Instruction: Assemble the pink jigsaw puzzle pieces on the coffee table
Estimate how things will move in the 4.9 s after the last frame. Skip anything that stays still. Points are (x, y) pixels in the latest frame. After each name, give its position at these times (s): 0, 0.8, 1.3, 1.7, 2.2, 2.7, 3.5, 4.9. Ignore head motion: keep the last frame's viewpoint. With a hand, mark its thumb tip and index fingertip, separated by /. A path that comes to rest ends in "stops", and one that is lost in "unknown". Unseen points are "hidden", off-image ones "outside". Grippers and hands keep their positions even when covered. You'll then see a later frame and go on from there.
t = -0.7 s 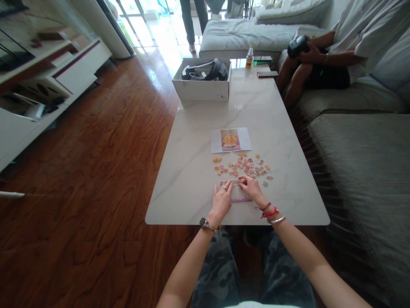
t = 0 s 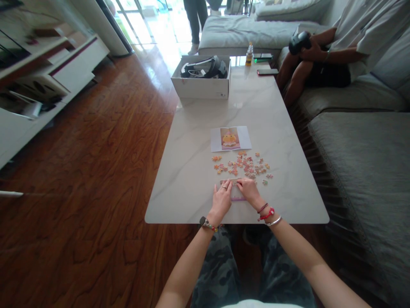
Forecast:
right hand: (237, 184)/(236, 186) (247, 183)/(243, 181) (239, 188)/(237, 185) (243, 188)/(242, 183) (243, 187)/(239, 185) (244, 186)/(241, 184) (244, 184)/(243, 185) (241, 186)/(239, 180)

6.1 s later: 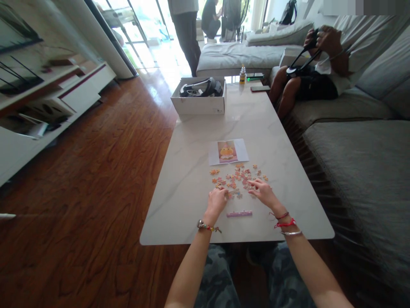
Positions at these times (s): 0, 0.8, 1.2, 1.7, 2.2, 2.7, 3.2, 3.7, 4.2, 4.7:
grey-pink puzzle piece: hidden hidden hidden hidden (262, 180) (250, 185) (235, 195) stops
left hand: (224, 196)/(230, 195) (226, 196)/(229, 189) (227, 174)/(228, 169) (232, 177)/(234, 174) (227, 182)/(229, 180) (227, 190)/(227, 190) (229, 197)/(229, 195) (228, 198)/(229, 196) (232, 197)/(229, 194) (232, 197)/(229, 194)
right hand: (249, 191)/(246, 183) (270, 185)/(268, 184) (263, 172)/(260, 170) (266, 181)/(264, 180) (263, 182)/(262, 182) (252, 189)/(251, 188) (236, 200)/(236, 200) (233, 201)/(235, 201) (235, 202)/(236, 199) (237, 201)/(237, 199)

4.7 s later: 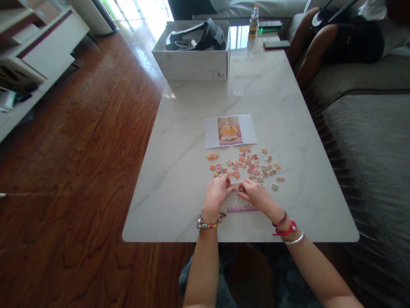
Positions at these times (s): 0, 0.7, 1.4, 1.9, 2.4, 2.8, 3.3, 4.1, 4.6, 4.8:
grey-pink puzzle piece: (237, 189) (237, 189) (261, 187) (261, 187) (261, 187) (261, 187) hidden hidden hidden hidden
grey-beige puzzle piece: hidden hidden hidden hidden hidden hidden hidden (261, 180) (239, 188) (236, 189)
right hand: (240, 194)/(240, 192) (239, 193)/(239, 192) (266, 188)/(265, 183) (245, 194)/(246, 190) (254, 184)/(255, 182) (260, 188)/(263, 185) (253, 178)/(252, 179) (265, 182)/(263, 181) (240, 194)/(238, 193) (237, 194)/(238, 193)

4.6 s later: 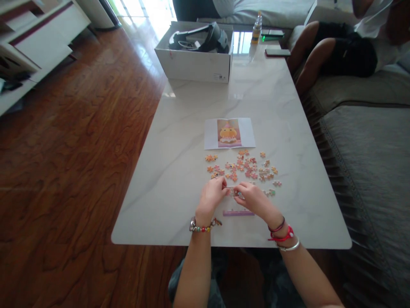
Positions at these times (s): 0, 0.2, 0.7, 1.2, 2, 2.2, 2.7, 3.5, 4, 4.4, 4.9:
pink puzzle piece: (277, 183) (277, 183) (277, 183) (277, 183) (279, 182) (277, 181) (264, 175) (234, 191) (233, 192) (227, 192) (229, 188)
right hand: (237, 198)/(235, 196) (234, 197)/(235, 196) (237, 197)/(236, 196) (240, 192)/(240, 194) (281, 185)/(277, 182) (277, 184)/(275, 183) (265, 179)/(261, 177) (236, 192)/(236, 195) (237, 192)/(236, 195) (230, 194)/(228, 196) (232, 193)/(231, 189)

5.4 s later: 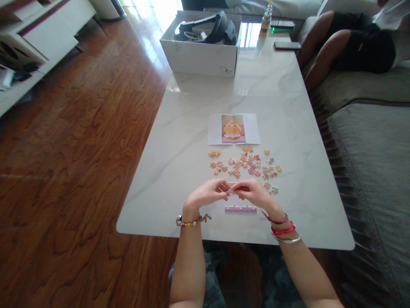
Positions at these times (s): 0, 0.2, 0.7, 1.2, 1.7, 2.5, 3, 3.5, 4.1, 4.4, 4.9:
left hand: (230, 196)/(232, 193) (231, 191)/(230, 191) (220, 185)/(221, 185) (206, 184)/(206, 183) (218, 173)/(218, 175) (220, 173)/(221, 176) (220, 173)/(222, 175) (219, 173)/(220, 175) (219, 172)/(221, 174) (218, 172)/(220, 174) (211, 168)/(212, 170)
right hand: (235, 192)/(231, 194) (235, 189)/(231, 183) (269, 168)/(267, 166) (275, 171)/(271, 164) (270, 170)/(268, 168) (264, 171)/(262, 166) (262, 167)/(259, 161) (269, 166)/(268, 163) (258, 167)/(258, 164) (263, 164)/(262, 163) (286, 165)/(284, 163)

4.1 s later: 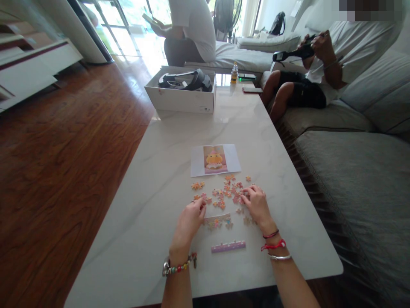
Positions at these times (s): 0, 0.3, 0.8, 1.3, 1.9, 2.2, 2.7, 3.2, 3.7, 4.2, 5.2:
left hand: (204, 207)/(206, 208) (203, 207)/(206, 208) (196, 203)/(197, 205) (186, 202)/(184, 203) (184, 200)/(183, 202) (185, 201)/(185, 202) (194, 207)/(194, 204) (199, 204)/(199, 201) (220, 205)/(222, 201) (232, 212)/(233, 207) (217, 227)/(218, 218)
right hand: (243, 195)/(242, 192) (246, 192)/(245, 191) (267, 190)/(265, 188) (262, 192)/(259, 189) (246, 180)/(246, 178) (256, 187)/(255, 181) (231, 205)/(227, 203) (254, 196)/(252, 196) (258, 199)/(256, 199) (261, 206)/(258, 206) (254, 214)/(252, 211)

